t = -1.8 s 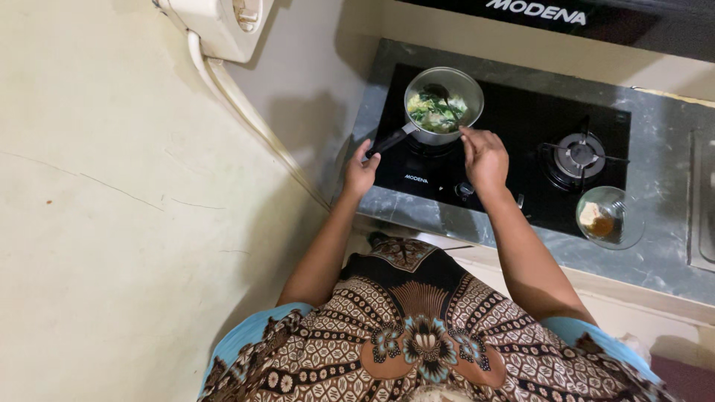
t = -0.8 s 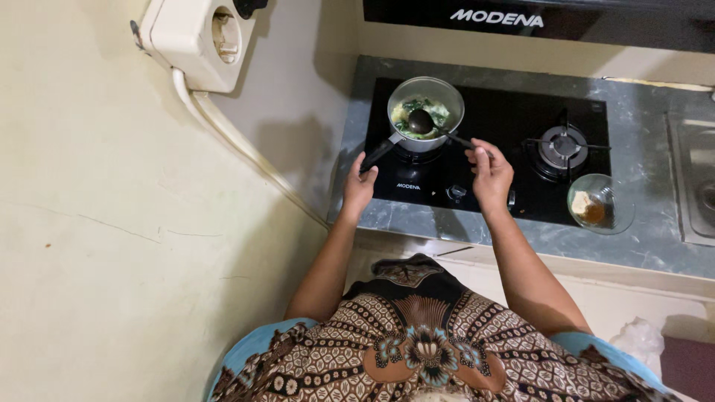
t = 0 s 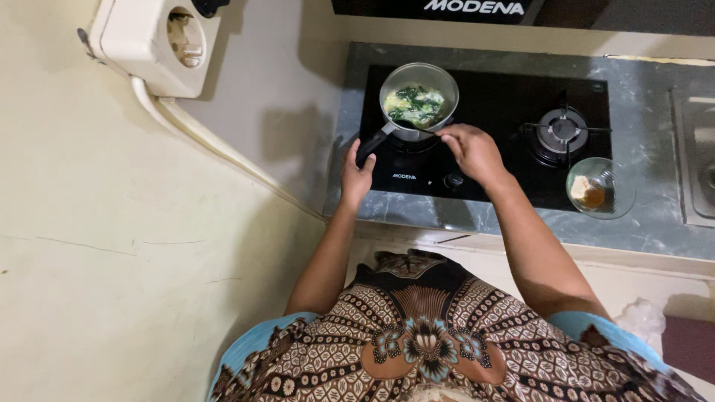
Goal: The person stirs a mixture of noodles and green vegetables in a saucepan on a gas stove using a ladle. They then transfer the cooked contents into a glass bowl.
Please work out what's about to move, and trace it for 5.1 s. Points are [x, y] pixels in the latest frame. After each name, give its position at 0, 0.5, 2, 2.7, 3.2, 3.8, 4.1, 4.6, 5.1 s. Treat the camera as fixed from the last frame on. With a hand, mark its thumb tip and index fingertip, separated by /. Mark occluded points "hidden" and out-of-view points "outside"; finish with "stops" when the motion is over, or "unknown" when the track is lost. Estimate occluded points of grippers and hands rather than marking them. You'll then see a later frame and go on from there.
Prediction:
dark ladle: [425, 131] [428, 119] [434, 109] [434, 107] [429, 119] [448, 112] [453, 101] [432, 105] [430, 103]
right hand: [444, 139]/[442, 134] [438, 135]/[434, 132] [457, 121]/[455, 117] [447, 126]/[445, 119] [444, 123]/[443, 121] [496, 112]/[484, 112] [496, 102]/[486, 101] [458, 120]/[454, 115] [447, 126]/[444, 119]

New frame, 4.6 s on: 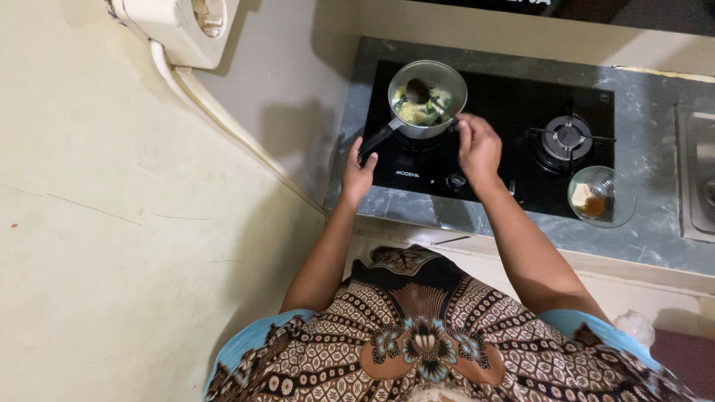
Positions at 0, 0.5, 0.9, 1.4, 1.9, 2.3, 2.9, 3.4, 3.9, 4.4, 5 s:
dark ladle: [438, 105] [437, 103] [442, 111] [441, 122] [448, 118] [456, 120] [456, 94] [424, 118] [446, 99] [429, 116] [427, 120]
right hand: [463, 122]/[460, 117] [452, 127]/[449, 120] [461, 126]/[460, 120] [458, 132]/[455, 127] [470, 111]/[464, 113] [492, 118]/[481, 119] [481, 112]/[478, 106] [438, 140]/[435, 133] [458, 122]/[455, 112] [443, 140]/[440, 132] [436, 144]/[435, 136]

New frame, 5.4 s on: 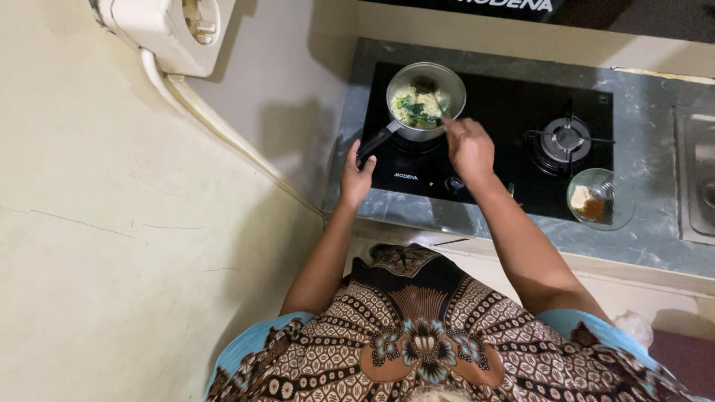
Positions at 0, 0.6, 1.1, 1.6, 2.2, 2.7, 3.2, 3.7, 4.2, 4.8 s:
dark ladle: [437, 104] [455, 113] [462, 109] [427, 103] [433, 115] [428, 119] [436, 121] [446, 115] [450, 121] [454, 113]
right hand: [448, 130]/[444, 121] [474, 107]/[472, 106] [495, 107]/[486, 106] [443, 131]/[438, 122] [443, 137]/[440, 130] [441, 148]/[437, 139] [449, 143]/[445, 136] [456, 134]/[455, 129] [478, 122]/[477, 118] [469, 126]/[468, 121]

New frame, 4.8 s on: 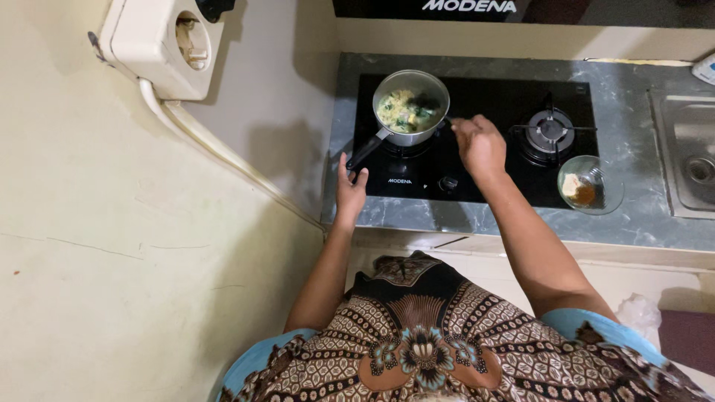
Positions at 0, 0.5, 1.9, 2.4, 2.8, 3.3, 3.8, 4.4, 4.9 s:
metal saucepan with black handle: [410, 107] [410, 107] [414, 99] [414, 99] [414, 99] [410, 94] [402, 80] [339, 115] [405, 127]
dark ladle: [440, 115] [432, 103] [437, 114] [437, 114] [437, 114] [437, 114] [430, 91] [367, 112] [439, 130]
black stove knob: [447, 184] [447, 184] [447, 184] [448, 177] [450, 173] [446, 169] [368, 142] stops
left hand: [366, 170]/[343, 154] [366, 169]/[341, 153] [339, 191]/[348, 193] [337, 191]/[346, 194] [340, 183]/[347, 186] [351, 145]/[342, 135] [355, 118]/[364, 140] [321, 150]/[327, 171] [383, 183]/[381, 198]
right hand: [456, 128]/[454, 123] [445, 128]/[443, 120] [490, 165]/[492, 145] [446, 172]/[456, 172] [449, 170]/[457, 170] [446, 161]/[456, 166] [493, 175]/[490, 176] [487, 190]/[484, 193] [496, 193]/[506, 172]

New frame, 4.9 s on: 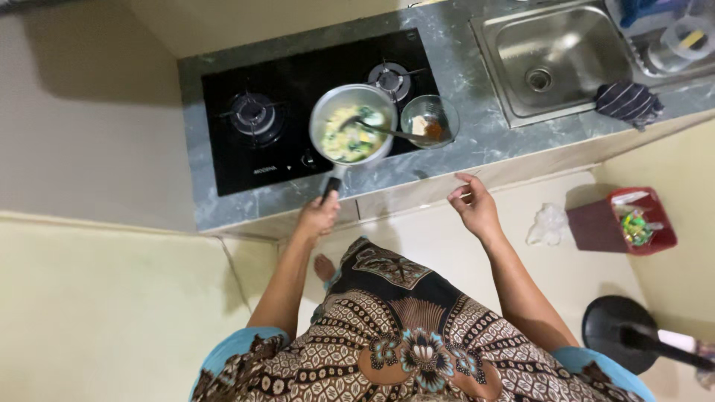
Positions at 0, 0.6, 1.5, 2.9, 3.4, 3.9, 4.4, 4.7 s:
metal saucepan with black handle: [353, 126] [431, 148] [435, 148] [425, 128] [420, 122] [426, 120] [422, 123] [415, 123]
dark ladle: [389, 132] [455, 175] [456, 155] [442, 130] [446, 146] [451, 148] stops
left hand: [334, 194]/[334, 210] [389, 213]/[379, 223] [397, 213]/[389, 222] [401, 201]/[397, 211] [403, 193]/[395, 206] [398, 191]/[391, 200] [389, 189]/[384, 198] [384, 187]/[380, 197]
right hand: [450, 198]/[459, 176] [462, 196]/[461, 184] [466, 179]/[460, 169] [466, 141]/[462, 134] [467, 142]/[457, 146] [481, 150]/[467, 150] [479, 154]/[466, 153] [487, 152]/[474, 151]

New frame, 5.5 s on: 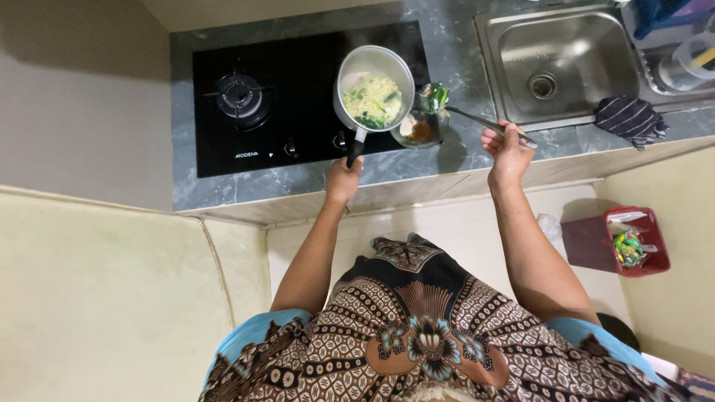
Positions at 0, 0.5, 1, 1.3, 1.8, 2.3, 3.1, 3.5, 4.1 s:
metal saucepan with black handle: [374, 89] [371, 85] [375, 83] [379, 87] [401, 96] [400, 103] [393, 101] [388, 98] [369, 89]
dark ladle: [469, 116] [449, 130] [442, 129] [471, 111] [423, 109] [430, 127] [425, 115] [440, 118] [460, 122]
left hand: [361, 157]/[358, 168] [358, 156]/[354, 167] [360, 156]/[357, 165] [362, 157]/[358, 166] [371, 164]/[367, 174] [369, 170]/[365, 180] [366, 169]/[363, 179] [364, 165]/[360, 174] [359, 158]/[353, 166]
right hand: [513, 124]/[501, 121] [469, 136]/[464, 133] [455, 141]/[454, 135] [500, 121]/[491, 118] [433, 133]/[431, 123] [453, 117]/[444, 121] [458, 118]/[447, 117] [477, 120]/[465, 120] [505, 129]/[493, 127]

